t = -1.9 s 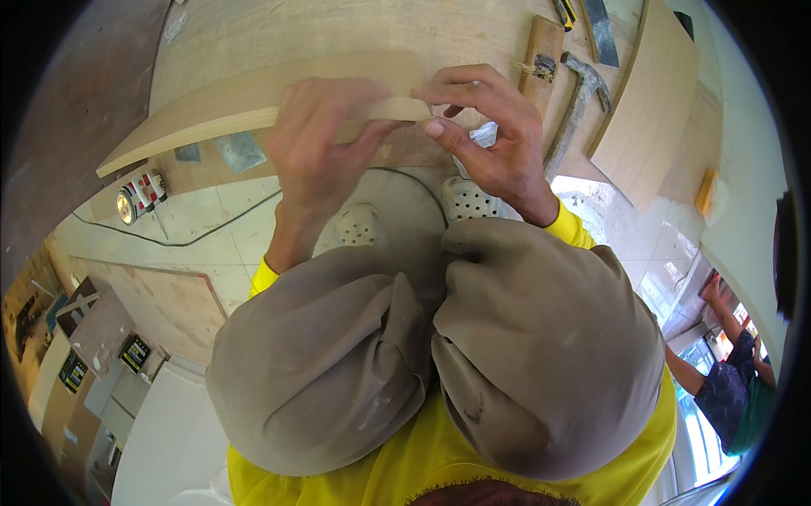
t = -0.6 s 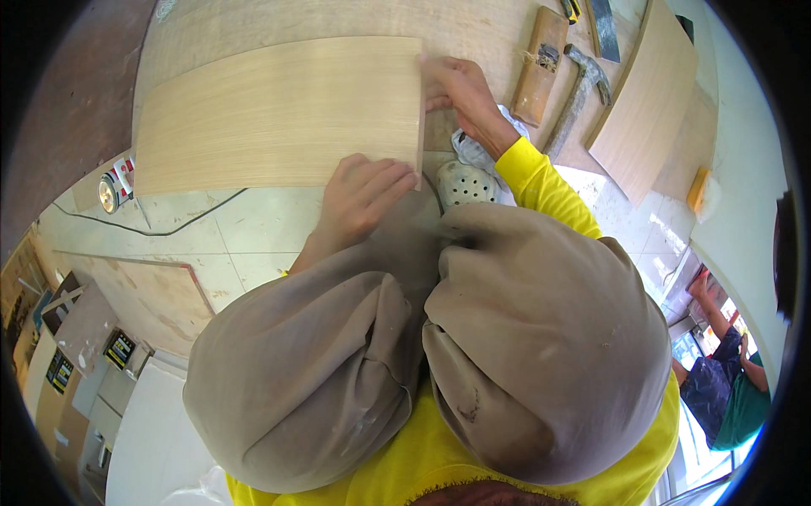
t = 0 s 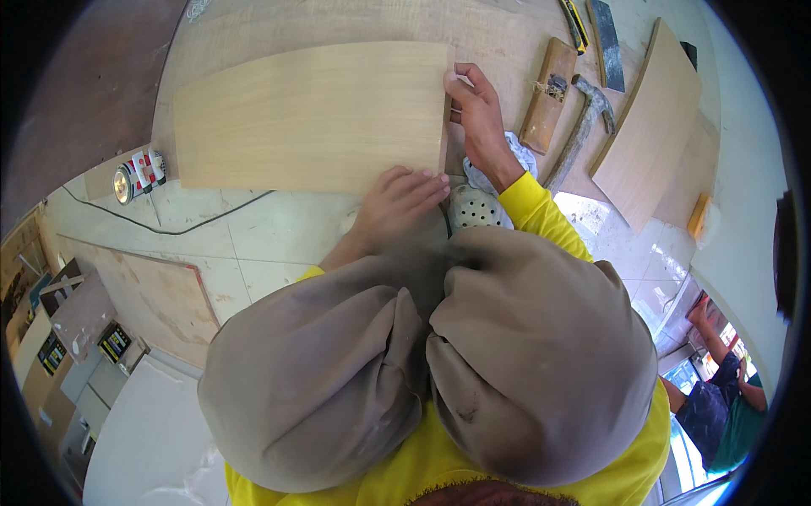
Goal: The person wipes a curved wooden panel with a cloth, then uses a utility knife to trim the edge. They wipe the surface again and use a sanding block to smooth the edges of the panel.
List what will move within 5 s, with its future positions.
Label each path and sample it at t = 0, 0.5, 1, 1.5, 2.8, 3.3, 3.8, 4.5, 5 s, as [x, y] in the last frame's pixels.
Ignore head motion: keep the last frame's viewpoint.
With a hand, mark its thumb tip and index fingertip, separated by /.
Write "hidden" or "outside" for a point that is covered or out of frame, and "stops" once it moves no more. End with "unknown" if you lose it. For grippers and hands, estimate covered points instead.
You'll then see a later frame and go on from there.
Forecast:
light wooden panel: [310, 120] [314, 118] [319, 108] [307, 105] [300, 76] [296, 84] [296, 78] [307, 85] [300, 83]
yellow utility knife: [574, 23] [574, 23] [574, 23] [565, 7] [505, 33] [543, 66] [502, 46] [526, 64] [505, 55]
left hand: [424, 204]/[442, 187] [422, 199]/[438, 175] [392, 176]/[421, 142] [398, 153]/[435, 117] [364, 122]/[402, 76] [373, 123]/[409, 83] [379, 117]/[415, 78] [400, 122]/[424, 90] [402, 116]/[422, 86]
right hand: [446, 72]/[441, 72] [435, 78]/[443, 79] [478, 68]/[483, 60] [564, 0]/outside [454, 13]/outside [486, 58]/[469, 28] [453, 27]/[439, 10] [488, 56]/[480, 33] [449, 41]/[436, 25]

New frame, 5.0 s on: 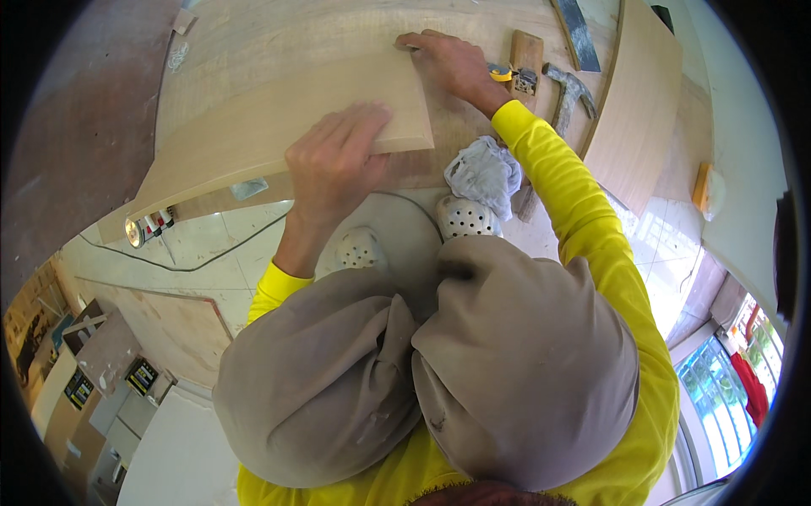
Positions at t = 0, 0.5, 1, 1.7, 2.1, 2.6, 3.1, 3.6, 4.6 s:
light wooden panel: [272, 126] [271, 130] [274, 129] [266, 118] [268, 108] [267, 118] [269, 125] [262, 132] [255, 99]
yellow utility knife: [466, 61] [471, 62] [493, 117] [451, 56] [444, 47] [459, 99] [479, 50] [457, 101] [530, 78]
left hand: [373, 141]/[385, 110] [374, 140]/[385, 110] [375, 144]/[384, 112] [357, 134]/[370, 102] [351, 135]/[362, 100] [360, 128]/[368, 96] [362, 141]/[371, 110] [355, 143]/[364, 112] [348, 110]/[343, 77]
right hand: [416, 56]/[402, 41] [423, 60]/[407, 45] [451, 121]/[419, 109] [426, 47]/[418, 25] [414, 38]/[407, 17] [429, 91]/[407, 64] [449, 48]/[439, 19] [425, 108]/[389, 78] [475, 51]/[483, 53]

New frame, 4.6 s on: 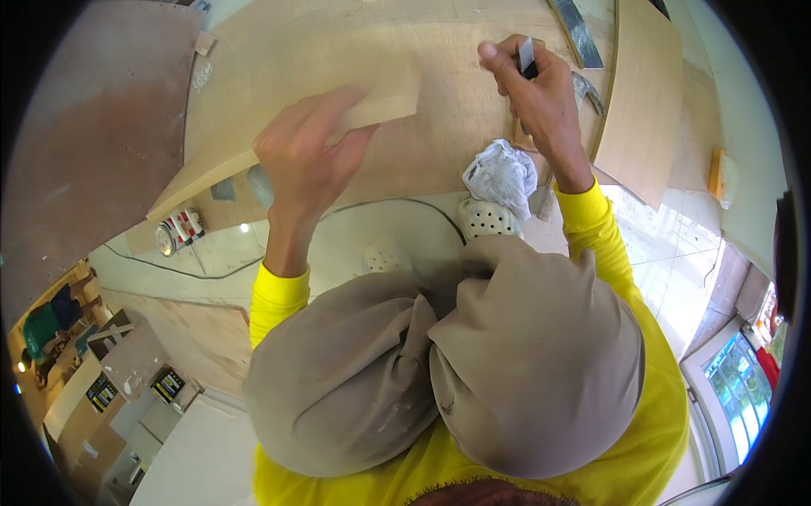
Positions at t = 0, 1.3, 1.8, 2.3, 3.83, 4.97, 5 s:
light wooden panel: [279, 114] hidden [163, 46] [313, 106] [284, 148] stops
yellow utility knife: [527, 76] hidden [466, 67] [487, 37] stops
white cloth: [501, 177] [501, 177] [501, 177] [501, 177] [387, 58] [373, 57] [366, 54]

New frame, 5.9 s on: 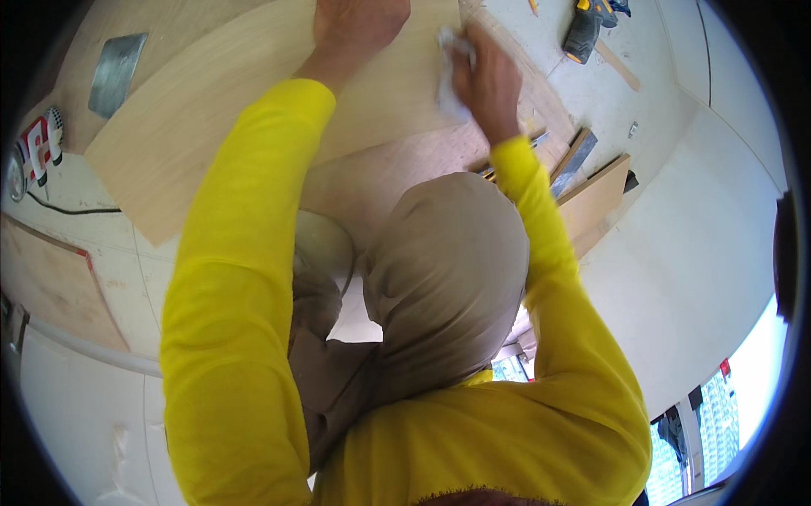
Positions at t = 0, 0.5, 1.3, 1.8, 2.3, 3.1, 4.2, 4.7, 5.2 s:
white cloth: [451, 73] [454, 114] [457, 73] [471, 57] [453, 95] [449, 108] [459, 124] [454, 93] [456, 101]
right hand: [453, 54]/[460, 41] [451, 79]/[462, 66] [450, 42]/[465, 36] [458, 30]/[469, 16] [456, 79]/[452, 65] [442, 75]/[451, 60] [453, 76]/[470, 72] [456, 62]/[471, 60] [457, 71]/[468, 76]

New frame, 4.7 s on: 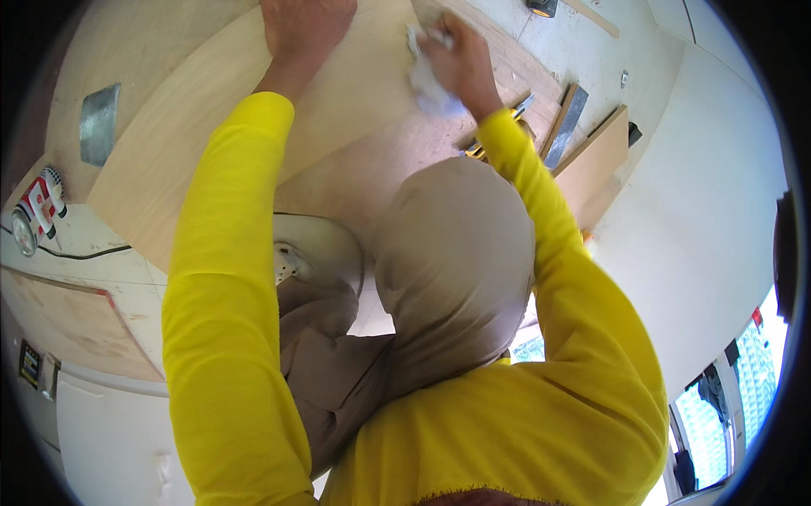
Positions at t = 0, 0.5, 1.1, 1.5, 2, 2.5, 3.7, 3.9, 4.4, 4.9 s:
white cloth: [427, 73] [431, 81] [422, 63] [429, 75] [412, 37] [415, 56] [467, 255] [451, 256] [495, 251] [495, 263]
left hand: outside outside outside outside outside outside [493, 211]/[511, 212] [492, 206]/[510, 209] stops
right hand: [420, 43]/[437, 38] [424, 51]/[437, 54] [417, 28]/[431, 25] [420, 45]/[435, 42] [404, 2]/outside [363, 18]/[378, 2] [476, 246]/[503, 241] [459, 253]/[473, 240] [509, 247]/[509, 249] [508, 259]/[508, 257]

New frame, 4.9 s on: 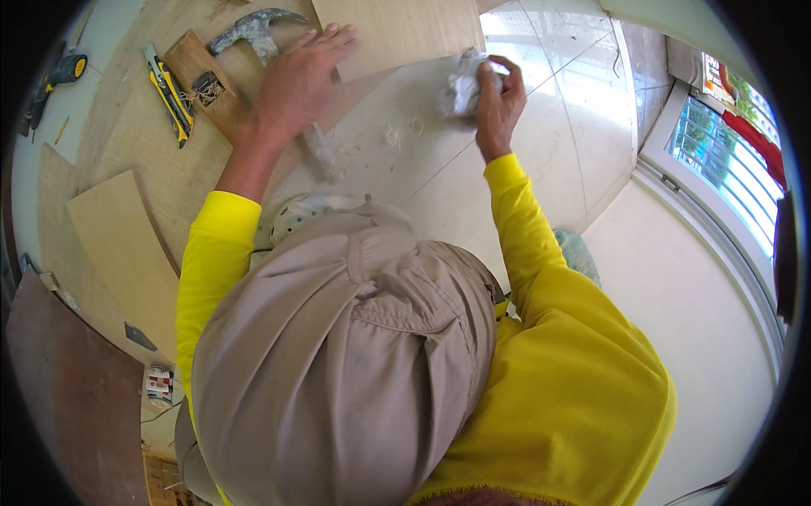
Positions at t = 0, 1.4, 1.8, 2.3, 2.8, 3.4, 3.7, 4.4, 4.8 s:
white cloth: [466, 86] [365, 83] [422, 129] [449, 81] [438, 119] [338, 158] [401, 140] [241, 44] [192, 123]
left hand: [318, 64]/[353, 38] [336, 45]/[328, 46] [353, 66]/[332, 66] [356, 75]/[336, 75] [356, 76]/[333, 76] [326, 73]/[330, 71] [372, 93]/[372, 87] [221, 398]/[197, 394] [167, 376]/[142, 364]
right hand: [471, 65]/[475, 61] [357, 74]/[358, 60] [416, 100]/[418, 90] [450, 49]/[459, 47] [438, 84]/[444, 77] [330, 125]/[330, 111] [391, 93]/[381, 91] [228, 45]/[225, 54] [193, 151]/[195, 133]

